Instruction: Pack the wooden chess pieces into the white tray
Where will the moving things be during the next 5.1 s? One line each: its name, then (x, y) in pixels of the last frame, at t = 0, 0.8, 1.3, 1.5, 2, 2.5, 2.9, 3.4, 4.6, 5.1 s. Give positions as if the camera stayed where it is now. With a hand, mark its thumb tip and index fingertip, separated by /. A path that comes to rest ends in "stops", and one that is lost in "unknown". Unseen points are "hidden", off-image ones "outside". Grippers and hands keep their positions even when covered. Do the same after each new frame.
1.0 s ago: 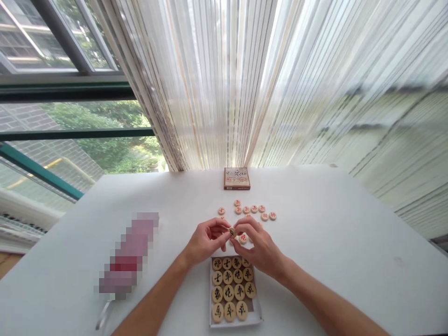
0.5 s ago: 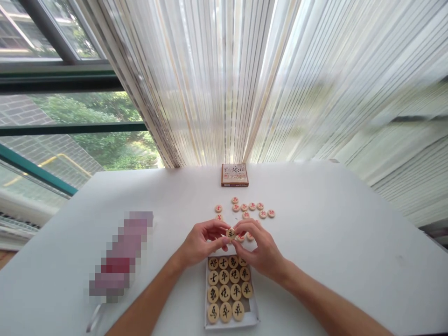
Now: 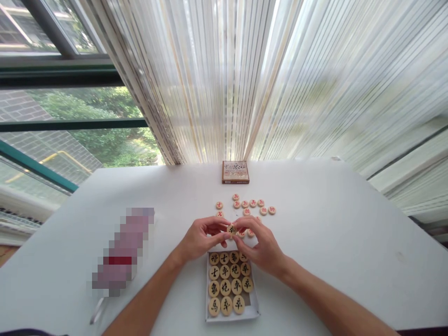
round wooden chess piece with black character: (232, 230) (232, 229) (234, 228) (233, 229) (232, 231) (255, 272) (255, 303) (249, 303) stops
left hand: (230, 237)/(232, 226) (230, 236)/(232, 224) (230, 236)/(231, 224) (230, 236)/(232, 224) (232, 240)/(232, 228) (232, 251)/(230, 245) (231, 255)/(225, 251) stops
right hand: (236, 237)/(234, 228) (236, 236)/(232, 226) (236, 235)/(233, 226) (233, 236)/(232, 226) (234, 235)/(233, 230) (258, 281)/(252, 271) (257, 299)/(257, 307) (249, 299)/(249, 306) (259, 309)/(253, 311) (252, 294)/(249, 299)

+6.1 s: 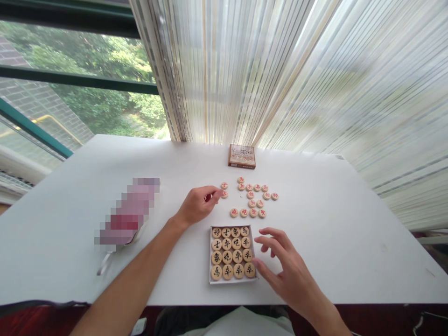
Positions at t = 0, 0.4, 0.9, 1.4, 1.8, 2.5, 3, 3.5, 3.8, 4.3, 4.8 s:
round wooden chess piece with red character: (274, 196) (274, 196) (274, 196) (274, 196) (275, 196) (271, 197) (249, 230) (242, 233) (238, 237) stops
left hand: (222, 193)/(222, 198) (218, 189)/(219, 185) (218, 186)/(218, 183) (203, 217)/(206, 210) (204, 247)/(210, 226) (218, 250)/(229, 229) (229, 242)/(235, 226) (230, 242)/(236, 227) (230, 242)/(236, 227) (230, 242)/(235, 227) (231, 243)/(239, 229)
right hand: (258, 257)/(255, 242) (276, 181)/(273, 180) (280, 185)/(278, 186) (281, 196)/(278, 193) (279, 202)/(275, 196) (274, 203)/(272, 199) (254, 237)/(251, 234) (248, 240)/(243, 239) (244, 243)/(240, 242) stops

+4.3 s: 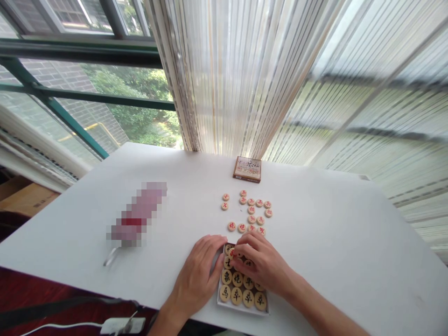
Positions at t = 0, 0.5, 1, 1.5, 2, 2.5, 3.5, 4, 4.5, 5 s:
left hand: (222, 256)/(229, 241) (223, 258)/(232, 245) (223, 258)/(232, 249) stops
right hand: (234, 260)/(234, 256) (233, 258)/(234, 256) (237, 257)/(232, 255) (234, 257)/(231, 255) (235, 257)/(229, 253) (235, 255)/(230, 252) (237, 253)/(233, 251) (238, 252)/(235, 251) (239, 251)/(236, 249) (246, 244)/(241, 242)

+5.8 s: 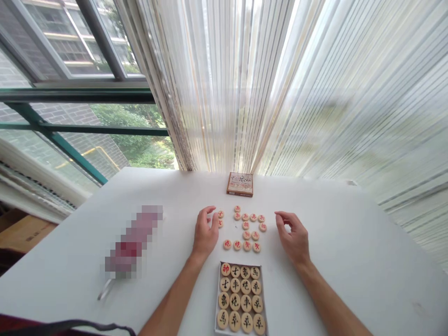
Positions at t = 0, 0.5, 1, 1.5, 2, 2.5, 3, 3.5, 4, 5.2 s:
round wooden chess piece with red character: (221, 215) (221, 215) (221, 215) (217, 213) (206, 209) (211, 207) (245, 235) stops
left hand: (215, 213)/(215, 208) (217, 208)/(219, 205) (224, 223)/(219, 211) (220, 213)/(219, 210) (208, 209)/(208, 207) (214, 210)/(211, 205) (247, 243)/(245, 232) (247, 245)/(250, 233) (247, 243)/(249, 232) (245, 239)/(247, 232)
right hand: (278, 216)/(275, 214) (277, 215)/(273, 214) (273, 216)/(269, 215) (273, 214)/(269, 214) (272, 215)/(268, 215) (271, 219)/(267, 218) (254, 237)/(250, 234) (254, 236)/(251, 236) (252, 244)/(248, 235) (253, 243)/(247, 232)

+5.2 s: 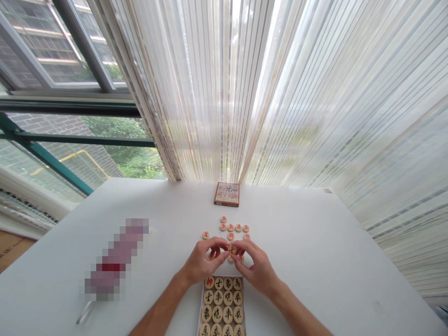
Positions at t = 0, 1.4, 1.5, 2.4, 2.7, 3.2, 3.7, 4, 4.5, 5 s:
round wooden chess piece with red character: (232, 249) (231, 248) (232, 249) (233, 248) (232, 249) (231, 250) (230, 251) (231, 252) (229, 253) (217, 252)
left hand: (227, 253)/(230, 246) (227, 251)/(229, 248) (227, 251)/(229, 248) (227, 253)/(229, 249) (227, 254)/(229, 247) (229, 254)/(230, 247) (228, 251)/(231, 249) (228, 253)/(231, 249) (230, 257)/(231, 251) (220, 256)/(220, 253)
right hand: (235, 256)/(230, 246) (236, 254)/(232, 249) (235, 255)/(233, 249) (236, 251)/(231, 245) (236, 251)/(231, 245) (234, 253)/(230, 249) (232, 255)/(230, 253) (231, 255)/(232, 256) (232, 254)/(233, 256) (247, 241)/(247, 240)

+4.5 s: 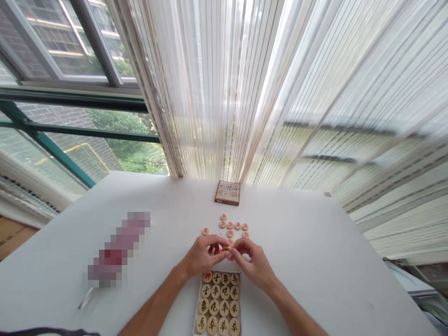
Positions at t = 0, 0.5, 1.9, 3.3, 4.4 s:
round wooden chess piece with red character: (228, 248) (217, 247) (216, 282) stops
left hand: (229, 253)/(230, 246) (220, 250)/(220, 248) (218, 289)/(221, 287) (216, 286)/(220, 282) (205, 284)/(212, 279)
right hand: (232, 249)/(232, 252) (246, 237)/(246, 237) (248, 235)/(247, 233) (247, 235)/(246, 235) (231, 262)/(230, 259)

